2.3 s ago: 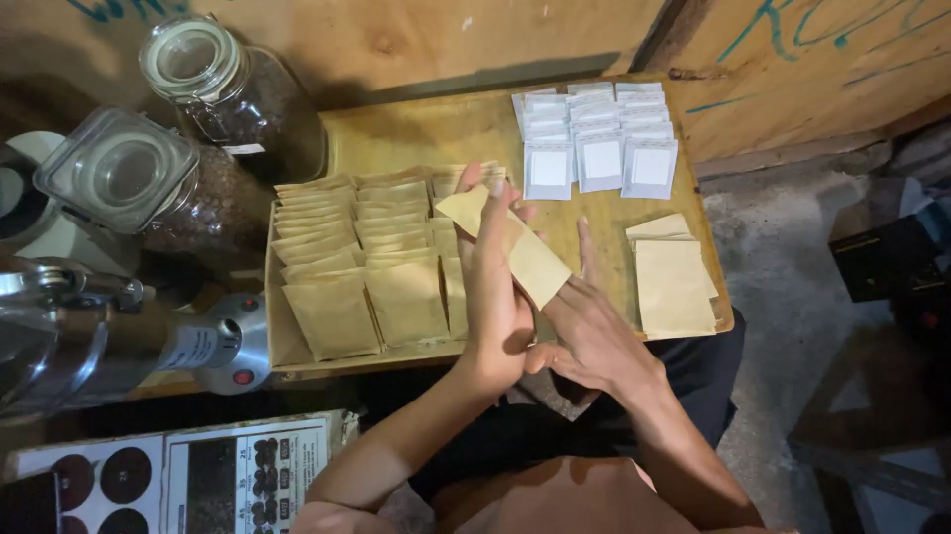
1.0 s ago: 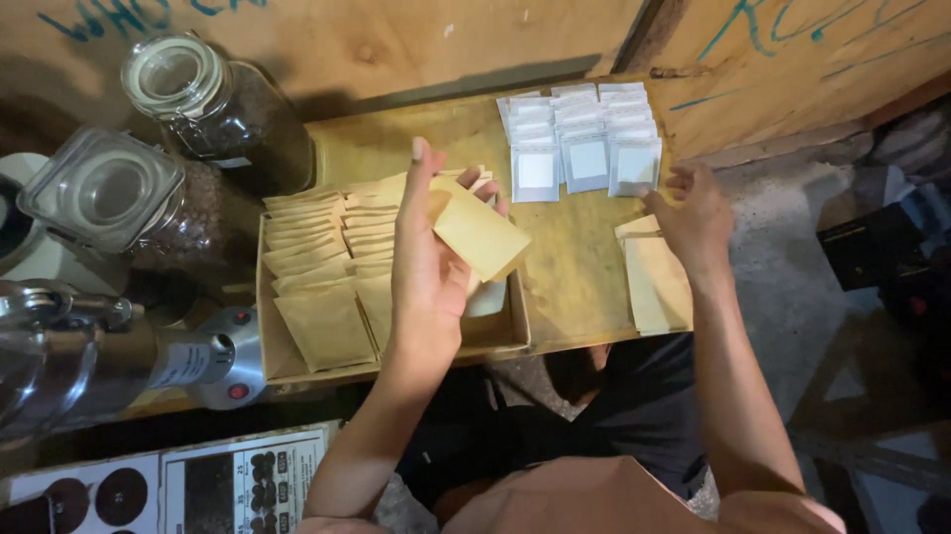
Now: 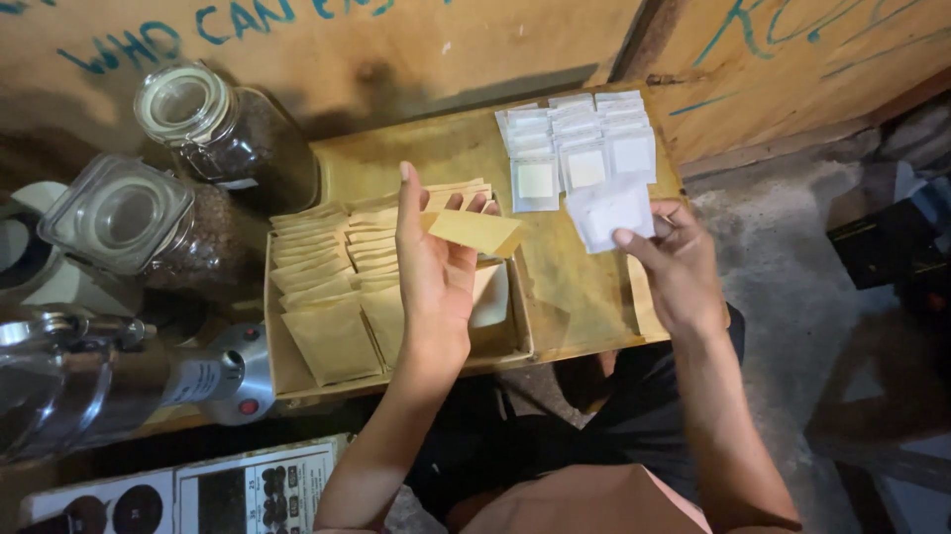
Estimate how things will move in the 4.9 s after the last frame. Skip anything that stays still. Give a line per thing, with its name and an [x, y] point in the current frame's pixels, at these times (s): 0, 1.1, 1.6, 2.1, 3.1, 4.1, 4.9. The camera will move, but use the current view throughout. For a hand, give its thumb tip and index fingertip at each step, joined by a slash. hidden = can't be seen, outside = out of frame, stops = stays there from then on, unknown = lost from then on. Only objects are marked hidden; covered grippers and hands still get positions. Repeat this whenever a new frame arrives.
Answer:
kraft paper pouch: [473, 231] [503, 246] [517, 252] [504, 235] [473, 238] [483, 243] [516, 248]
white drip coffee sachet: [611, 214] [583, 275] [585, 273] [593, 263] [544, 292] [538, 294] hidden
left hand: [403, 168]/[427, 192] [438, 181]/[454, 201] [454, 186]/[490, 211] [494, 189]/[477, 207] [410, 211]/[449, 172] [417, 215]/[461, 182] [483, 215]/[509, 195]
right hand: [613, 234]/[638, 212] [597, 274]/[587, 281] [598, 282]/[583, 284] [595, 276]/[608, 259] [548, 321]/[550, 311] [536, 309]/[536, 290] [545, 310]/[521, 291]

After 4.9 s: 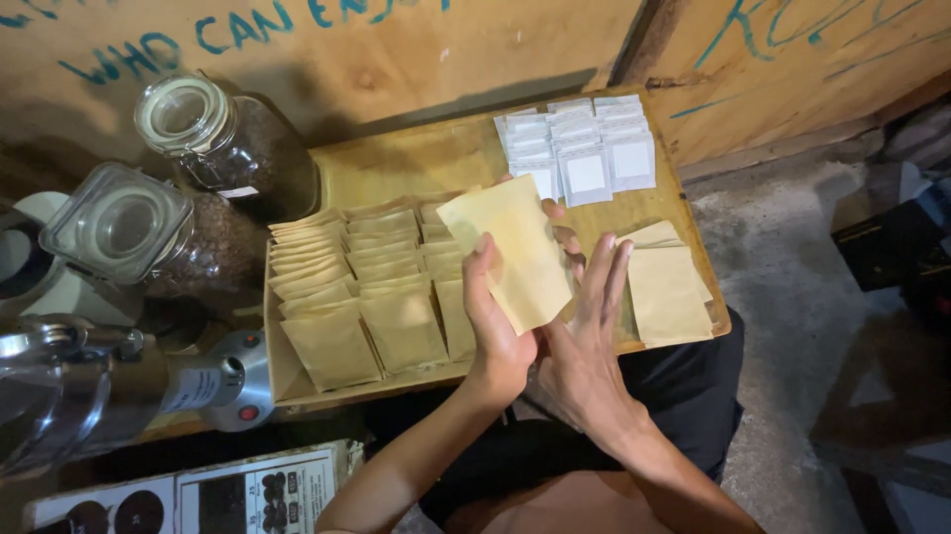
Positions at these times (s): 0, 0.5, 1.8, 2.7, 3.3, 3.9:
kraft paper pouch: [513, 252] [505, 246] [551, 230] [523, 252] [513, 250] [513, 250]
left hand: [479, 221]/[506, 200] [438, 190]/[493, 152] [528, 218]/[478, 182] [492, 196]/[491, 168] [448, 191]/[511, 154] [457, 199]/[496, 185]
right hand: [542, 314]/[518, 295] [557, 319]/[520, 267] [556, 286]/[562, 262] [542, 301]/[545, 277] [525, 306]/[517, 267] [540, 305]/[534, 293]

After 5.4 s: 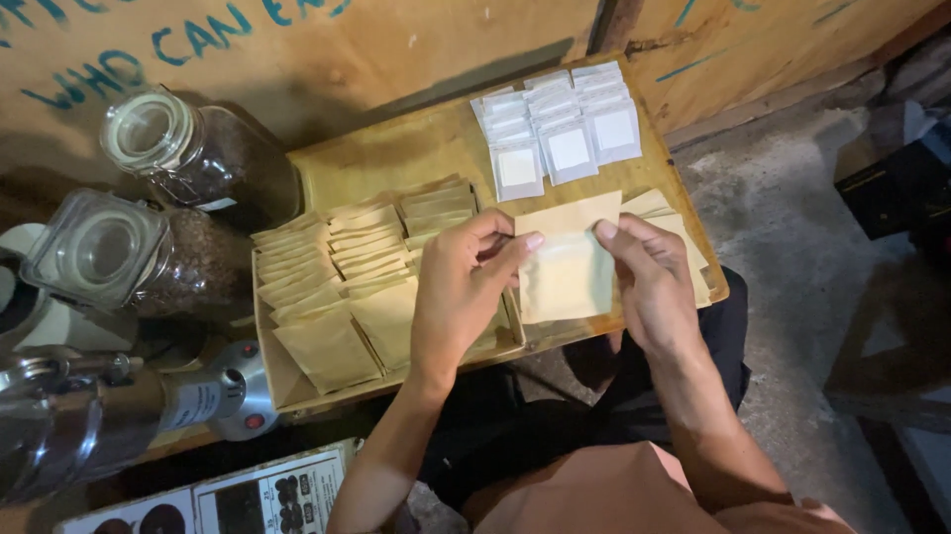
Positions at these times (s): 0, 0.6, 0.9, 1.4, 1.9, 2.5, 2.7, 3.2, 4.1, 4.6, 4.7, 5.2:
kraft paper pouch: [566, 258] [514, 248] [486, 253] [475, 271] [459, 298] [462, 298] [466, 298] [459, 299] [453, 304] [455, 305] [454, 306] [444, 310]
left hand: [540, 238]/[531, 259] [479, 237]/[477, 250] [463, 240]/[454, 241] [447, 230]/[433, 208] [458, 233]/[442, 209] [469, 232]/[455, 214] [476, 236]/[459, 210] [471, 233]/[458, 212] [450, 228]/[438, 207] stops
right hand: [606, 229]/[589, 241] [530, 252]/[541, 245] [526, 234]/[529, 241] [507, 242]/[514, 252] [493, 298]/[474, 280] [489, 295]/[476, 284] [497, 288]/[477, 279] [483, 297]/[474, 275] [462, 306]/[444, 269] [447, 304]/[454, 274] [446, 287]/[451, 268] [462, 341]/[458, 302]

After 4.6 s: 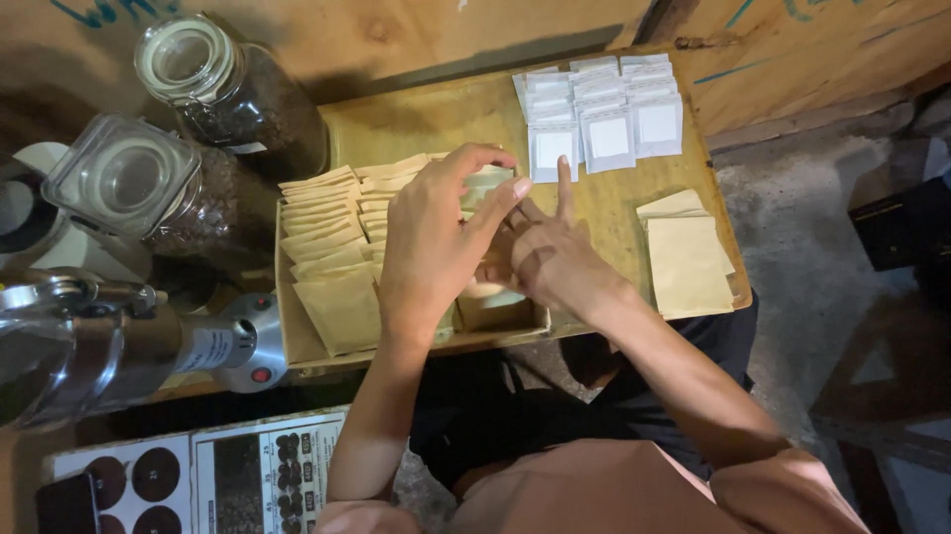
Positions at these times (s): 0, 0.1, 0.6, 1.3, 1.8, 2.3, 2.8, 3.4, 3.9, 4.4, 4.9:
kraft paper pouch: [490, 277] [491, 277] [480, 281] [476, 272] [474, 267] [474, 251] stops
left hand: [524, 188]/[510, 169] [522, 191]/[509, 169] [523, 193]/[507, 171] [525, 194]/[512, 171] [508, 184]/[498, 160] [476, 162]/[491, 156] [480, 231]/[462, 170] [478, 285]/[432, 187] [411, 270]/[405, 250] [395, 287]/[404, 239] [404, 282]/[406, 239]
right hand: [485, 274]/[492, 246] [486, 257]/[490, 239] [496, 314]/[494, 274] [488, 275]/[459, 191] [494, 276]/[471, 225] [496, 259]/[462, 164] [575, 255]/[595, 167] [666, 278]/[707, 221] [472, 328]/[463, 318] [415, 338]/[455, 342] [396, 343]/[425, 332]

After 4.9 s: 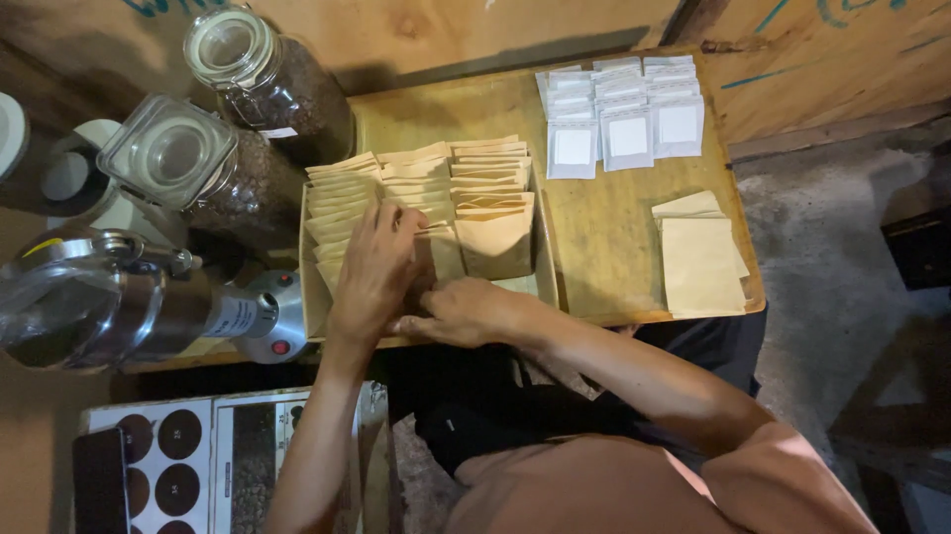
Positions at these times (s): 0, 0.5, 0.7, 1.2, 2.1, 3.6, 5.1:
left hand: [421, 269]/[425, 226] [435, 252]/[422, 215] [421, 269]/[417, 191] [433, 250]/[417, 182] [382, 285]/[359, 202] [354, 283]/[343, 251] [358, 290]/[363, 243]
right hand: [410, 327]/[439, 319] [411, 311]/[438, 284] [407, 310]/[434, 285] [413, 303]/[433, 286] [478, 284]/[503, 292] [361, 358]/[374, 304] [420, 352]/[435, 341]

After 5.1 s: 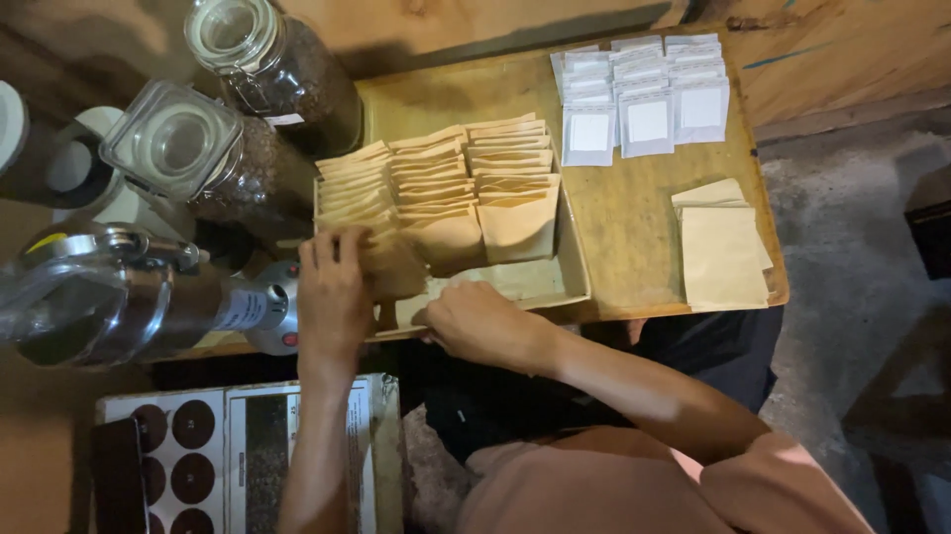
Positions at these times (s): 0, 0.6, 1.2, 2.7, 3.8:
kraft paper pouch: [724, 257] [724, 257] [724, 257] [726, 253] [686, 189]
cardboard box of kraft pouches: [446, 231] [461, 232] [465, 233] [480, 241] [480, 241]
left hand: [362, 277]/[366, 229] [384, 283]/[387, 242] [400, 282]/[385, 243] [622, 276]/[618, 236] [639, 176]/[644, 181]
right hand: [425, 341]/[440, 330] [418, 359]/[432, 333] [441, 383]/[434, 339] [716, 264]/[766, 242] [712, 239]/[731, 233]

